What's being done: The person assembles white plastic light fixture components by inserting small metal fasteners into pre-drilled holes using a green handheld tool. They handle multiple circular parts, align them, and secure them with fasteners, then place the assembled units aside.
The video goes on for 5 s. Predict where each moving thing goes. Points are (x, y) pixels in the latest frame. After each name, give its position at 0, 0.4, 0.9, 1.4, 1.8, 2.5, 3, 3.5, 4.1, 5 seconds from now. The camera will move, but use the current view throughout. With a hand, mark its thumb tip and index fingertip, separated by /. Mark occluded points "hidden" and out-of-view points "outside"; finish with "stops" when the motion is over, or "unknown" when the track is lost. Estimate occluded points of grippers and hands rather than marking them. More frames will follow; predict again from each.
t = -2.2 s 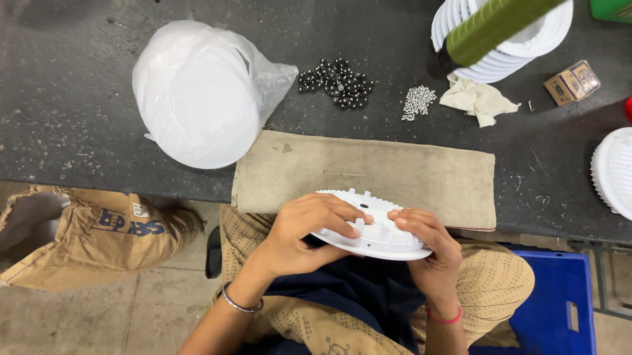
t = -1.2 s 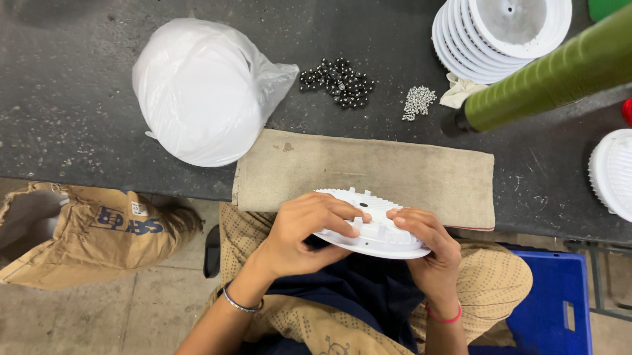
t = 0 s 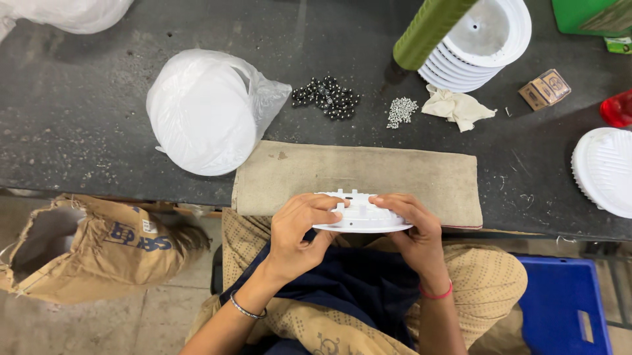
left hand: (338, 227)/(333, 217) (340, 229)/(335, 219) (342, 233)/(342, 218) (347, 234)/(345, 221) (347, 232)/(345, 219) (335, 225)/(342, 213) (324, 223)/(338, 206) (333, 225)/(331, 209) (341, 233)/(321, 220) (349, 235)/(318, 225)

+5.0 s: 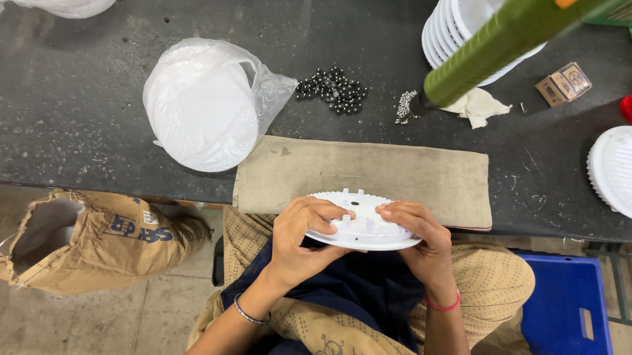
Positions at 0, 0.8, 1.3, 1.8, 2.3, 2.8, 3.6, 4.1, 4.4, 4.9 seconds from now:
left hand: (357, 242)/(324, 233) (359, 245)/(324, 233) (346, 243)/(334, 234) (347, 244)/(332, 235) (353, 245)/(331, 236) (359, 247)/(330, 237) (349, 243)/(333, 232) (359, 243)/(335, 231) (339, 239)/(338, 226) (352, 240)/(333, 230)

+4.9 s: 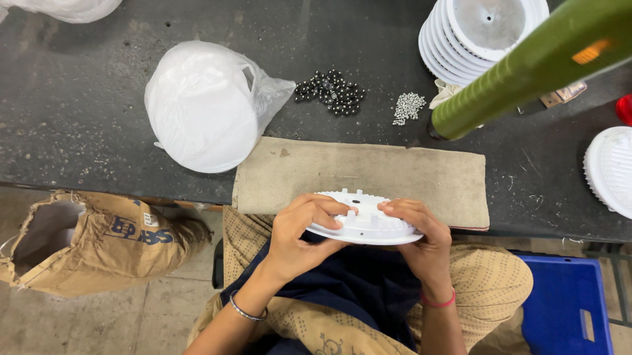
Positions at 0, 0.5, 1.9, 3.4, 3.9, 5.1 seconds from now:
left hand: (349, 238)/(330, 228) (341, 234)/(341, 219) (346, 234)/(342, 220) (350, 241)/(345, 221) (346, 239)/(346, 230) (353, 235)/(321, 231)

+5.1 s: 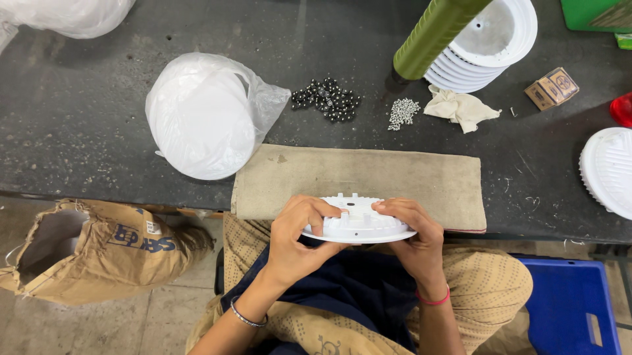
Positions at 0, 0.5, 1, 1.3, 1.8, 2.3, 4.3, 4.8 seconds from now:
white ribbed round light housing: (358, 220) (310, 191) (312, 180) (305, 191) (316, 157) (368, 164) (347, 177) (347, 177)
translucent white round diffuser cover: hidden (309, 192) (311, 183) (311, 195) (312, 212) (246, 210) (260, 169) (268, 148)
left hand: (346, 237)/(314, 233) (272, 176)/(251, 188) (241, 169)/(250, 170) (223, 159)/(267, 140) (255, 179)/(274, 162) (206, 206)/(207, 175) (179, 157)/(187, 117) (191, 155)/(197, 117)
right hand: (377, 229)/(381, 208) (363, 208)/(370, 178) (364, 208)/(373, 193) (359, 213)/(355, 215) (362, 193)/(367, 190) (413, 200)/(417, 193) unknown

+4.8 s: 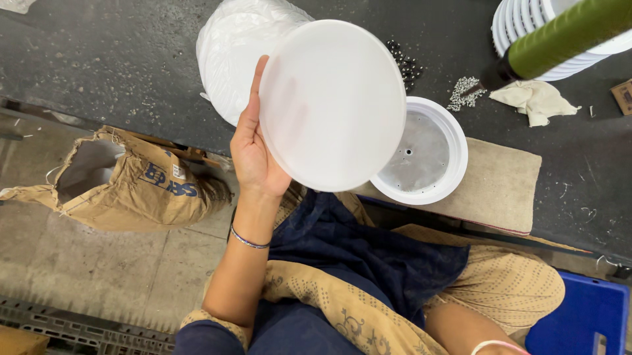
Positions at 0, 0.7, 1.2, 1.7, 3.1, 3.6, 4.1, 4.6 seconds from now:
translucent white round diffuser cover: (332, 106) (326, 101) (321, 110) (347, 138) (349, 148) (346, 148) (356, 163) (400, 199)
left hand: (253, 98)/(264, 58) (252, 100)/(263, 66) (247, 105)/(257, 73) (285, 111)/(310, 99) (279, 113)/(323, 117) (276, 115)/(318, 117) (271, 115)/(321, 112) (349, 204)/(358, 190)

